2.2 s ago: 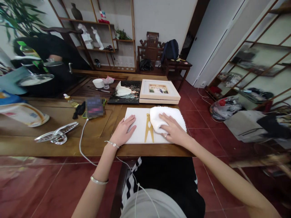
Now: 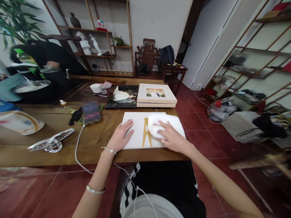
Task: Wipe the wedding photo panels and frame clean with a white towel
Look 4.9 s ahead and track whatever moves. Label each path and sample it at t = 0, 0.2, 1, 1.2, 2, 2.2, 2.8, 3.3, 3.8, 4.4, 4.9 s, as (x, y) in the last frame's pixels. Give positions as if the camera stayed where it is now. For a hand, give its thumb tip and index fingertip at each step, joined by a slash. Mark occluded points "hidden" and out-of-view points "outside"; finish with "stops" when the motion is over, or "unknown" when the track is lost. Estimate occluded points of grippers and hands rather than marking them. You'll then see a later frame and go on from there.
white towel: (165, 126) (161, 116) (156, 128) (152, 120) (151, 126) (151, 119) (151, 141) (147, 121) (145, 143) (151, 101) (147, 113)
left hand: (134, 130)/(135, 123) (134, 130)/(135, 123) (134, 130)/(135, 122) (133, 129)/(134, 122) (133, 130)/(135, 122) (133, 130)/(135, 122) (131, 129)/(135, 123) (129, 127)/(133, 118) (126, 126)/(131, 117) (134, 131)/(136, 123) (135, 131)/(135, 123)
right hand: (161, 138)/(156, 138) (152, 124)/(149, 122) (149, 142)/(144, 137) (143, 132)/(139, 128) (141, 140)/(137, 137) (140, 127)/(137, 124) (141, 162)/(137, 158) (137, 132)/(133, 129) (143, 166)/(139, 165) (152, 113)/(139, 109) (148, 121)/(136, 118)

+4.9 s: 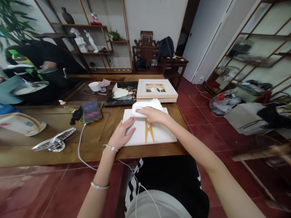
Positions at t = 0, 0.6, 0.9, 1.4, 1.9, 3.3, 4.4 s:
white towel: (147, 109) (169, 117) (174, 133) (162, 113) (163, 135) (153, 117) (160, 102)
right hand: (149, 117)/(137, 115) (176, 127)/(161, 124) (187, 147)/(169, 146) (156, 121)/(150, 118) (163, 154)/(153, 154) (146, 128)/(139, 125) (162, 111)/(159, 100)

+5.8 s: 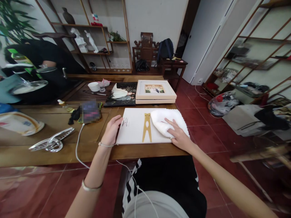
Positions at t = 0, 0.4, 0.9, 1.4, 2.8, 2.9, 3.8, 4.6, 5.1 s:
white towel: (169, 122) (156, 127) (195, 120) hidden (159, 123) stops
white wedding photo panel: (146, 126) (141, 129) (168, 109) (148, 127) (108, 84) (109, 85) (109, 84) (108, 80) (107, 78)
dark wedding photo panel: (121, 94) (121, 94) (121, 94) (121, 94) (121, 94) (121, 94) (113, 98) (116, 95) (109, 102)
left hand: (123, 118)/(122, 116) (107, 119)/(106, 109) (131, 129)/(121, 116) (141, 147)/(142, 137) (108, 94)/(106, 85) (108, 91)/(106, 84) (118, 101)/(116, 98) (115, 97)/(114, 95) (108, 105)/(107, 103)
right hand: (175, 137)/(165, 135) (153, 149)/(156, 146) (168, 123)/(172, 118) unknown

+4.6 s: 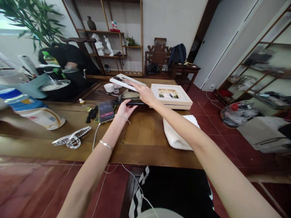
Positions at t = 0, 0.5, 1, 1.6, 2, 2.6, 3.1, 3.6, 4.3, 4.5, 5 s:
white towel: (182, 132) (182, 132) (182, 132) (182, 132) (182, 132) (182, 132) (182, 132) (185, 132) (200, 132) (198, 136) (198, 143)
white wedding photo panel: (129, 83) (128, 81) (123, 89) (133, 97) (132, 98) (135, 98) stops
dark wedding photo panel: (133, 98) (127, 105) (124, 127) (138, 148) (138, 150) (139, 146) (140, 144) (142, 145) (154, 145) (154, 146) (158, 144)
left hand: (131, 100)/(130, 97) (126, 108)/(125, 105) (121, 146)/(116, 141) (132, 174)/(123, 162) (133, 174)/(125, 163) (135, 168)/(126, 158) (133, 166)/(128, 156) (135, 171)/(141, 181) (135, 165)/(131, 152) (140, 170)/(137, 158) (141, 158)/(133, 137)
right hand: (143, 92)/(129, 82) (143, 88)/(129, 78) (139, 93)/(123, 88) (140, 101)/(128, 98) (140, 107)/(128, 100) (142, 110)/(132, 101) (141, 109)/(133, 99) (179, 150)/(176, 143) (205, 146)/(201, 145) (206, 153)/(199, 152) (197, 155)/(185, 155)

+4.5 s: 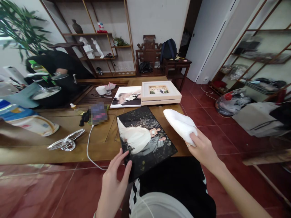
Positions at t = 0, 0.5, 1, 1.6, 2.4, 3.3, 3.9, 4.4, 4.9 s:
white towel: (181, 125) (179, 131) (182, 118) (185, 118) (181, 116) (179, 110) (179, 123) (176, 120) (174, 123)
dark wedding photo panel: (144, 140) (148, 137) (153, 130) (154, 131) (151, 129) stops
left hand: (131, 162)/(129, 152) (132, 152)/(124, 133) (140, 147)/(133, 130) (132, 136)/(129, 129) (131, 135)/(128, 127) (138, 132)/(137, 121) (139, 133)/(137, 121) (139, 133)/(138, 121) (136, 131)/(136, 121)
right hand: (192, 141)/(185, 140) (184, 143)/(173, 145) (181, 135)/(171, 130) (178, 136)/(170, 132) (178, 133)/(171, 132) (178, 122)/(171, 118) (181, 138)/(170, 137) (176, 136)/(166, 133) (175, 139)/(166, 139)

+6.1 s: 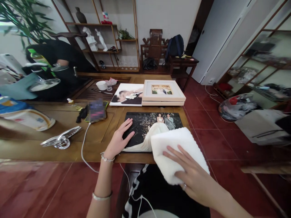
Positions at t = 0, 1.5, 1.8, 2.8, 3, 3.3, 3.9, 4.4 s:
white towel: (178, 155) (161, 121) (161, 124) (153, 129) (156, 148) (162, 139) (159, 131) (156, 146)
left hand: (134, 132)/(134, 121) (134, 132)/(134, 121) (132, 131)/(134, 121) (130, 130)/(134, 122) (130, 130)/(134, 121) (130, 130)/(134, 121) (128, 129)/(130, 118) (131, 131)/(132, 121)
right hand: (183, 175)/(175, 178) (158, 135)/(151, 130) (154, 139)/(148, 135) (145, 142)/(140, 138) (147, 168)/(143, 166) (161, 158)/(151, 155) (150, 146)/(143, 142) (158, 169)/(149, 168)

